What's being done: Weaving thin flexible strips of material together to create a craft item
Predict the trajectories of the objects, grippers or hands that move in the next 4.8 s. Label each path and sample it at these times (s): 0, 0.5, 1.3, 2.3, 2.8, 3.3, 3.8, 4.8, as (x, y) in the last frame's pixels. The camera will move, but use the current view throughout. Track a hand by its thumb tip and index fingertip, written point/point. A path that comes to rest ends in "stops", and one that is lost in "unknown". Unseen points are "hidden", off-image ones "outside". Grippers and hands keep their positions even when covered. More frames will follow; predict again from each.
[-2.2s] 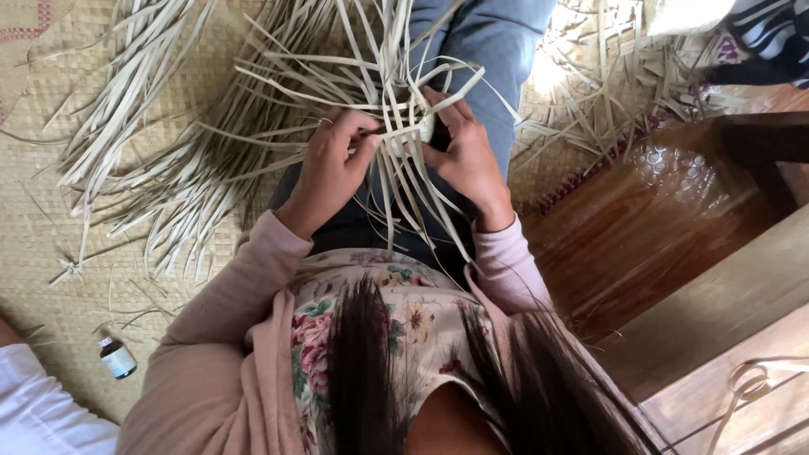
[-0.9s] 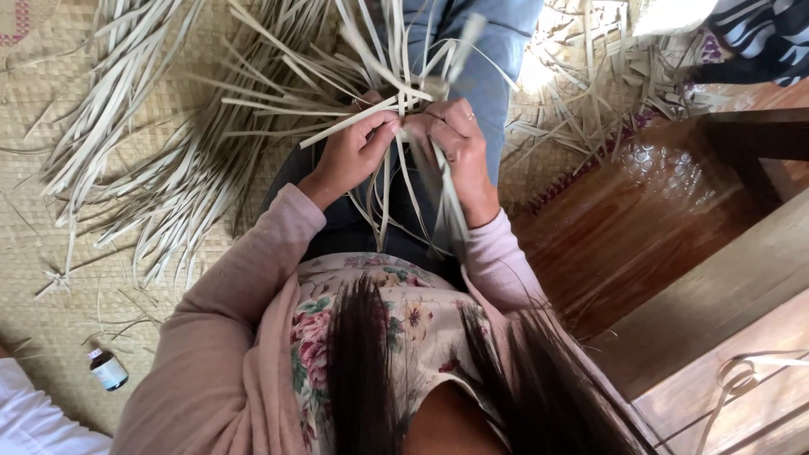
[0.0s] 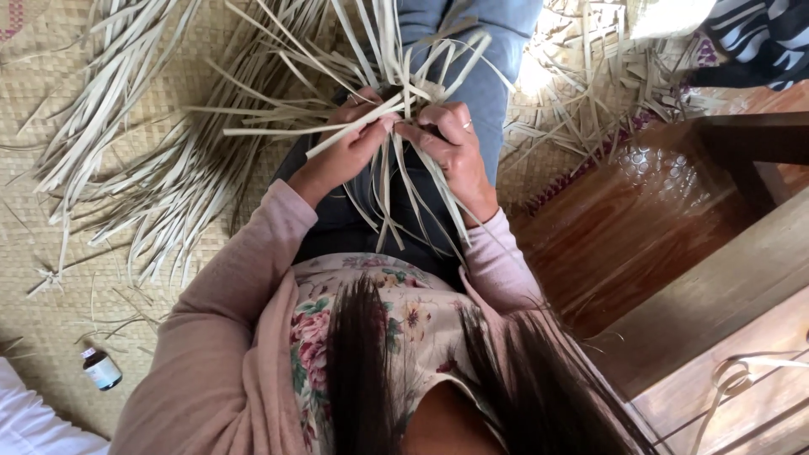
left hand: (391, 122)/(395, 122) (402, 129)/(393, 125) (417, 125)/(414, 123) (416, 130)/(414, 122) (405, 120)/(407, 127) (410, 110)/(397, 138) (408, 123)/(398, 131) (410, 123)/(419, 111)
right hand: (397, 144)/(395, 130) (406, 121)/(413, 112) (414, 122)/(413, 120) (424, 116)/(437, 93) (427, 135)/(426, 135) (421, 131)/(415, 129) (420, 133)/(415, 135) (417, 115)/(417, 108)

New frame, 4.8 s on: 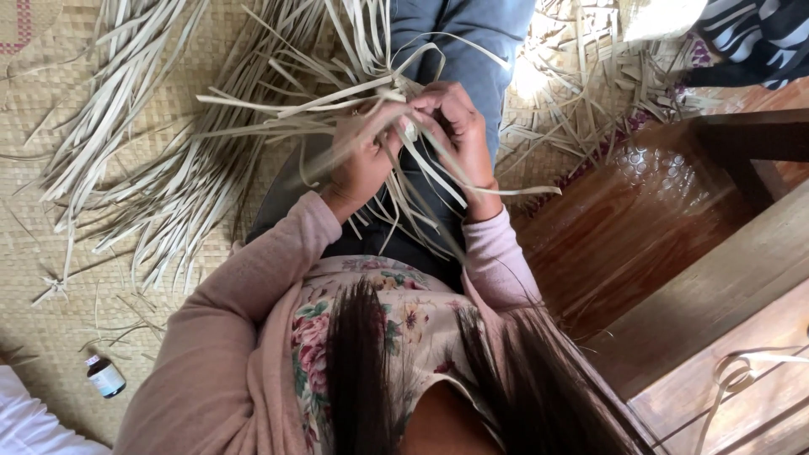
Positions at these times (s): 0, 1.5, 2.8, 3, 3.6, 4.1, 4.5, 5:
partly woven palm-strip basket: (401, 105) (391, 105) (385, 117) (381, 113) stops
left hand: (404, 123)/(413, 112) (387, 125)/(383, 118) (375, 133)/(375, 129) (379, 141)/(383, 145) (378, 133)/(382, 137) (382, 132)/(383, 130) stops
right hand: (411, 115)/(411, 109) (393, 129)/(407, 93) (401, 149)/(405, 134) (384, 127)/(375, 124) (379, 153)/(375, 149) (386, 129)/(384, 128) (381, 141)/(385, 138) (392, 144)/(386, 135)

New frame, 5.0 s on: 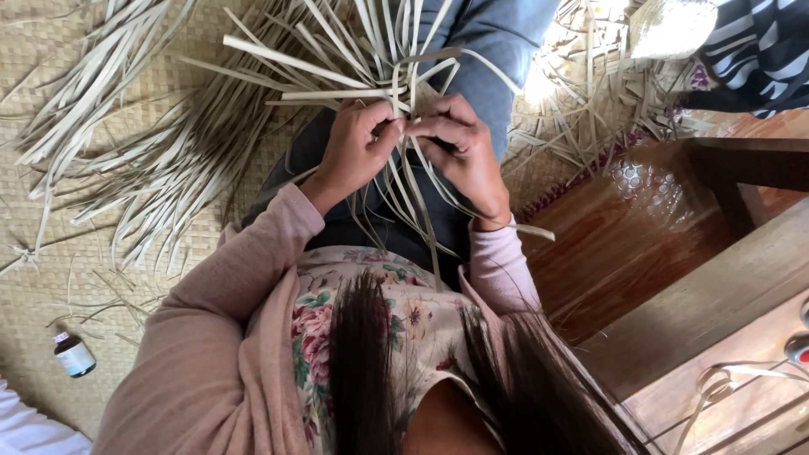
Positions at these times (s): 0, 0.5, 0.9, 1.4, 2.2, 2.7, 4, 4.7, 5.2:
partly woven palm-strip basket: (407, 105) (408, 110) (408, 105) (410, 109) (414, 109) (414, 110) (416, 113) (411, 121) (409, 106)
left hand: (405, 120)/(398, 126) (413, 133)/(403, 144) (405, 117)/(395, 141) (410, 130)/(406, 128) (410, 129)/(408, 132) (420, 114)/(412, 129) (411, 129)/(402, 132) (383, 135)/(368, 129) (385, 113)/(390, 108)
right hand: (413, 139)/(408, 130) (413, 115)/(422, 105) (408, 141)/(413, 139) (415, 124)/(410, 126) (425, 128)/(433, 129) (428, 133)/(422, 137) (422, 137)/(435, 102) (417, 135)/(434, 104) (407, 146)/(438, 94)

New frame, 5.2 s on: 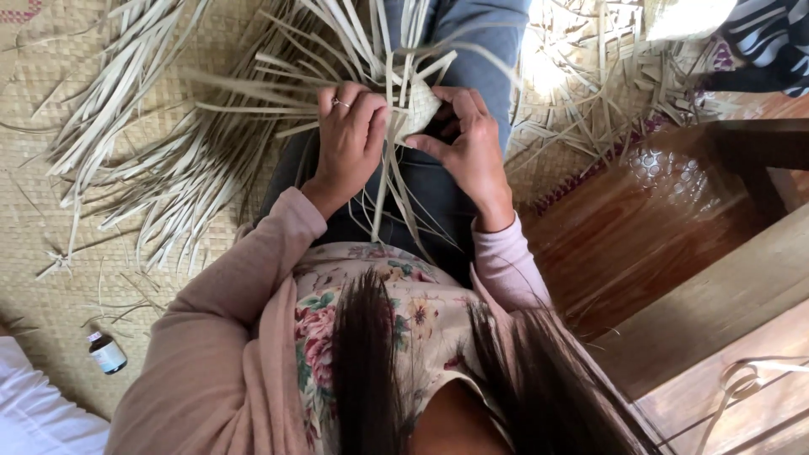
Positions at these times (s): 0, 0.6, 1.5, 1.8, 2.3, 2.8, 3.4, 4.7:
left hand: (383, 113)/(387, 108) (380, 123)/(376, 124) (387, 127)/(389, 126) (395, 131)/(395, 135) (387, 115)/(391, 129) (404, 127)/(400, 125) (395, 131)/(405, 122) (396, 101)/(395, 88)
right hand: (408, 145)/(436, 92) (413, 120)/(431, 106) (397, 134)/(390, 130) (407, 120)/(400, 118) (406, 132)/(404, 129) (415, 113)/(405, 115) (415, 120)/(410, 99) (405, 135)/(407, 112)

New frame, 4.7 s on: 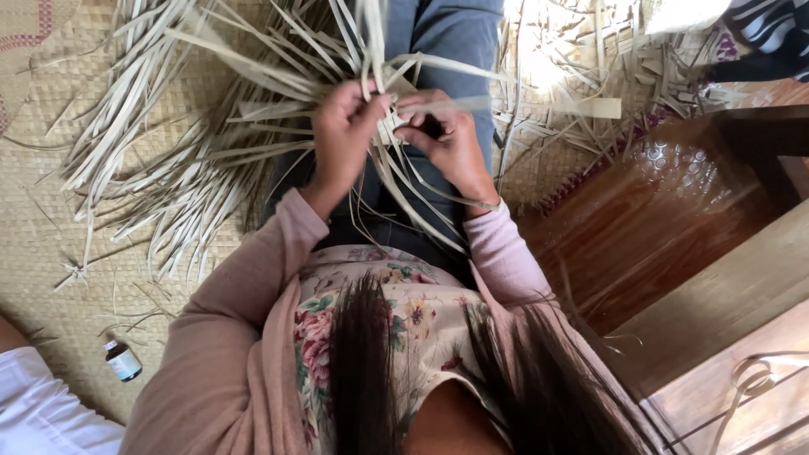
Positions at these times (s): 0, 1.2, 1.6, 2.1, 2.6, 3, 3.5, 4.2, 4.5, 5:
left hand: (385, 103)/(383, 90) (379, 118)/(360, 120) (379, 133)/(374, 139) (371, 134)/(369, 142) (370, 125)/(373, 136) (382, 132)/(376, 138) (386, 130)/(377, 130) (383, 121)/(378, 127) (383, 132)/(379, 134) (385, 109)/(388, 118)
right hand: (396, 136)/(395, 113) (405, 129)/(403, 104) (384, 129)/(379, 118) (381, 134)/(373, 136) (384, 142)/(378, 137) (381, 118)/(379, 116) (381, 112)/(385, 107) (403, 141)/(390, 135) (386, 109)/(379, 106) (388, 133)/(408, 95)

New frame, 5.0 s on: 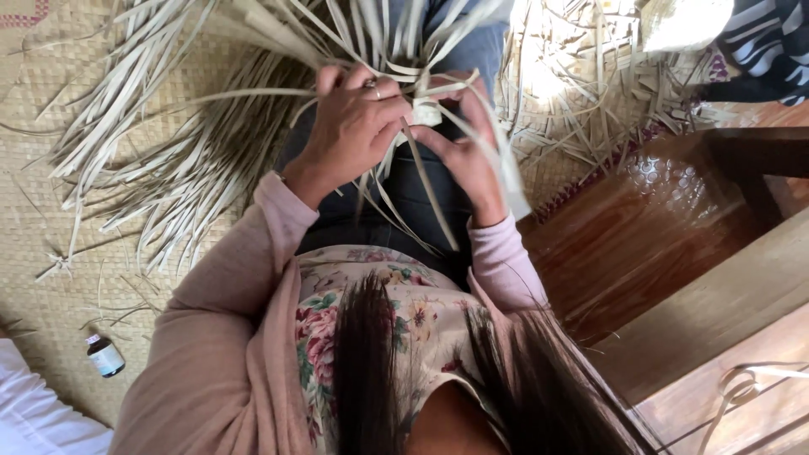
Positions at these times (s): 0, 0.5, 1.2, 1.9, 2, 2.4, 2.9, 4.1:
partly woven palm-strip basket: (415, 102) (405, 98) (406, 101) (406, 102) (406, 103) (402, 103) stops
left hand: (402, 107)/(404, 117) (405, 106)/(387, 98) (397, 122)/(399, 116) (400, 119)/(402, 112) (403, 120)/(405, 120) (406, 118)/(406, 118) (395, 105)/(397, 112) (379, 112)/(371, 107)
right hand: (403, 132)/(427, 95) (398, 117)/(412, 94) (412, 118)/(406, 110) (412, 119)/(408, 115) (411, 119)/(407, 116) (414, 114)/(407, 114) (413, 119)/(407, 118) (393, 136)/(400, 118)

